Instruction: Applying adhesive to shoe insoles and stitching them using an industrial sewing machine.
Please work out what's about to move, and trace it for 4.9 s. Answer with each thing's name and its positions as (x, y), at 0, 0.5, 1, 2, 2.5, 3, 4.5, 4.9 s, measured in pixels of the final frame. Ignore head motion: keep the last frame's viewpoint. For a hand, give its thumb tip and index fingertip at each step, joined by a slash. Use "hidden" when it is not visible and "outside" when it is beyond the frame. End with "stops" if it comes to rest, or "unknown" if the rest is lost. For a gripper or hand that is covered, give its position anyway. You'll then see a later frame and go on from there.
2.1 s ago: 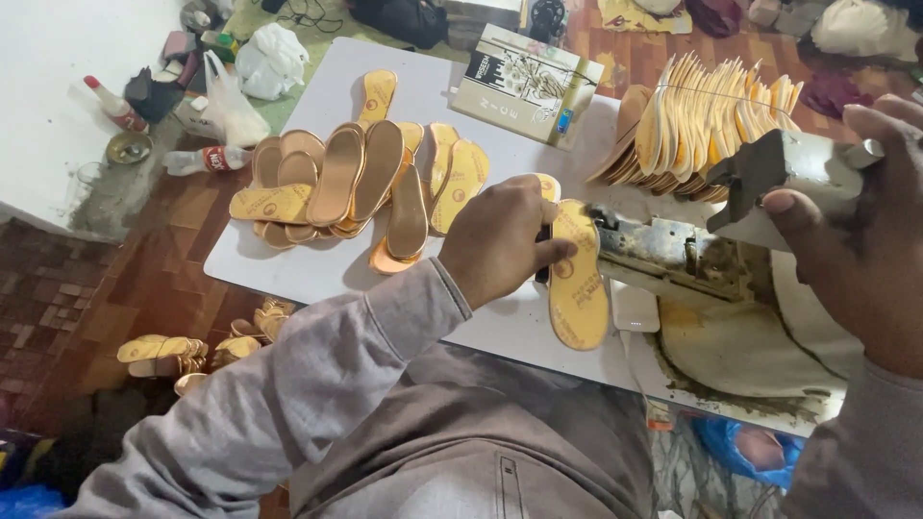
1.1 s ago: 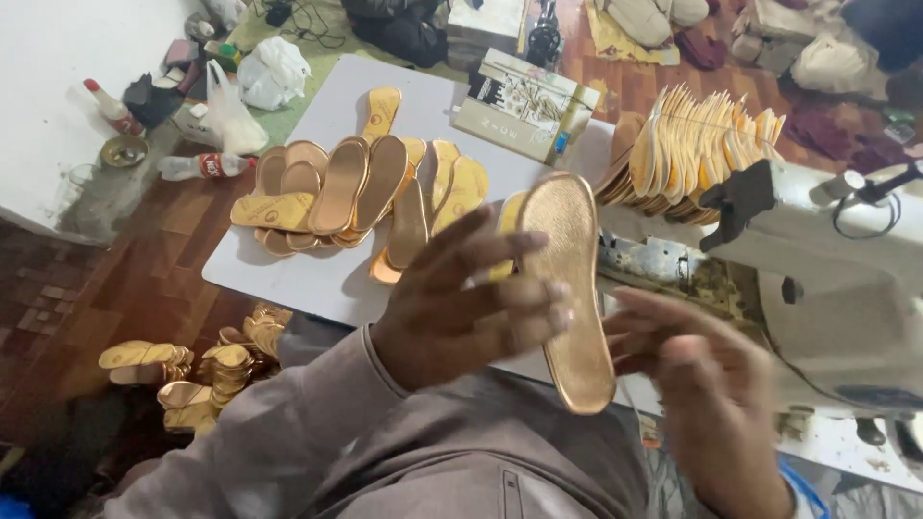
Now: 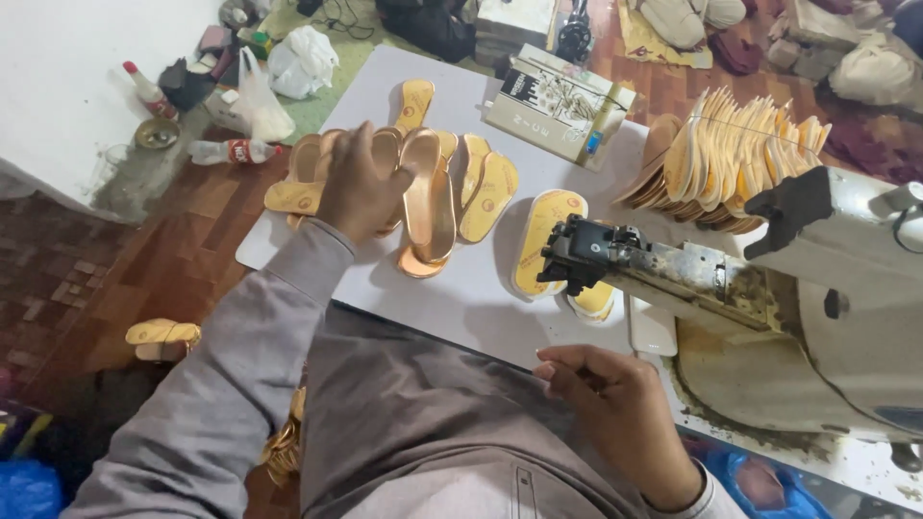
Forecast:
gold insole with yellow printed backing: (544, 239) (544, 239) (535, 226) (557, 344) (618, 315) (636, 252) (583, 187) (543, 203)
left hand: (407, 166)/(382, 135) (545, 267)/(509, 204) (537, 269)/(503, 198) (543, 336)/(545, 315) (567, 342)/(555, 278) (587, 239)/(576, 232) (568, 200)/(531, 214) (556, 224)/(541, 230)
right hand: (545, 374)/(539, 366) (518, 395)/(507, 390) (531, 365)/(535, 404) (576, 364)/(543, 360) (611, 317)/(587, 321) (854, 212)/outside (814, 217)/(864, 161) (820, 212)/(862, 162)

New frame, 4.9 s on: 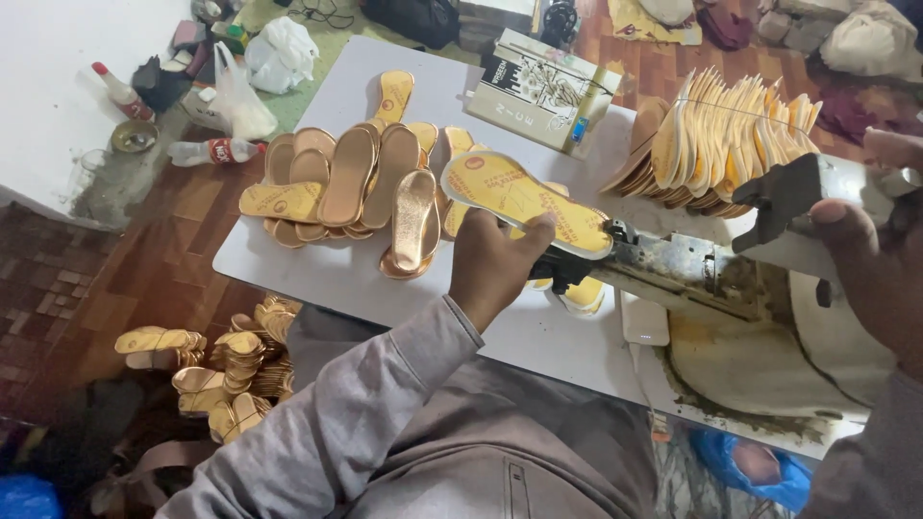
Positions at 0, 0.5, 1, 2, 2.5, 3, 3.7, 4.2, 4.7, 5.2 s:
gold insole with yellow printed backing: (526, 203) (577, 228) (550, 251) (575, 213) (529, 207) (534, 215) (544, 273) (571, 226) (420, 153) (400, 198)
yellow printed insole with white rim: (525, 276) (525, 276) (525, 276) (525, 276) (525, 276) (525, 276) (525, 276) (525, 276) (525, 276) (531, 229)
left hand: (549, 218)/(534, 223) (593, 223)/(589, 212) (589, 226)/(574, 223) (574, 200)/(560, 191) (541, 208)/(514, 220) (543, 216)/(433, 164) (589, 237)/(545, 222) (564, 194)/(547, 188) (394, 113)/(429, 128) (538, 259)/(511, 202)
right hand: (824, 200)/(869, 146) (814, 206)/(882, 148) (815, 201)/(870, 153) (818, 200)/(882, 140) (817, 198)/(871, 245) (815, 199)/(874, 140) (809, 203)/(870, 140) (818, 197)/(880, 137) (819, 194)/(825, 200) (821, 200)/(846, 169)

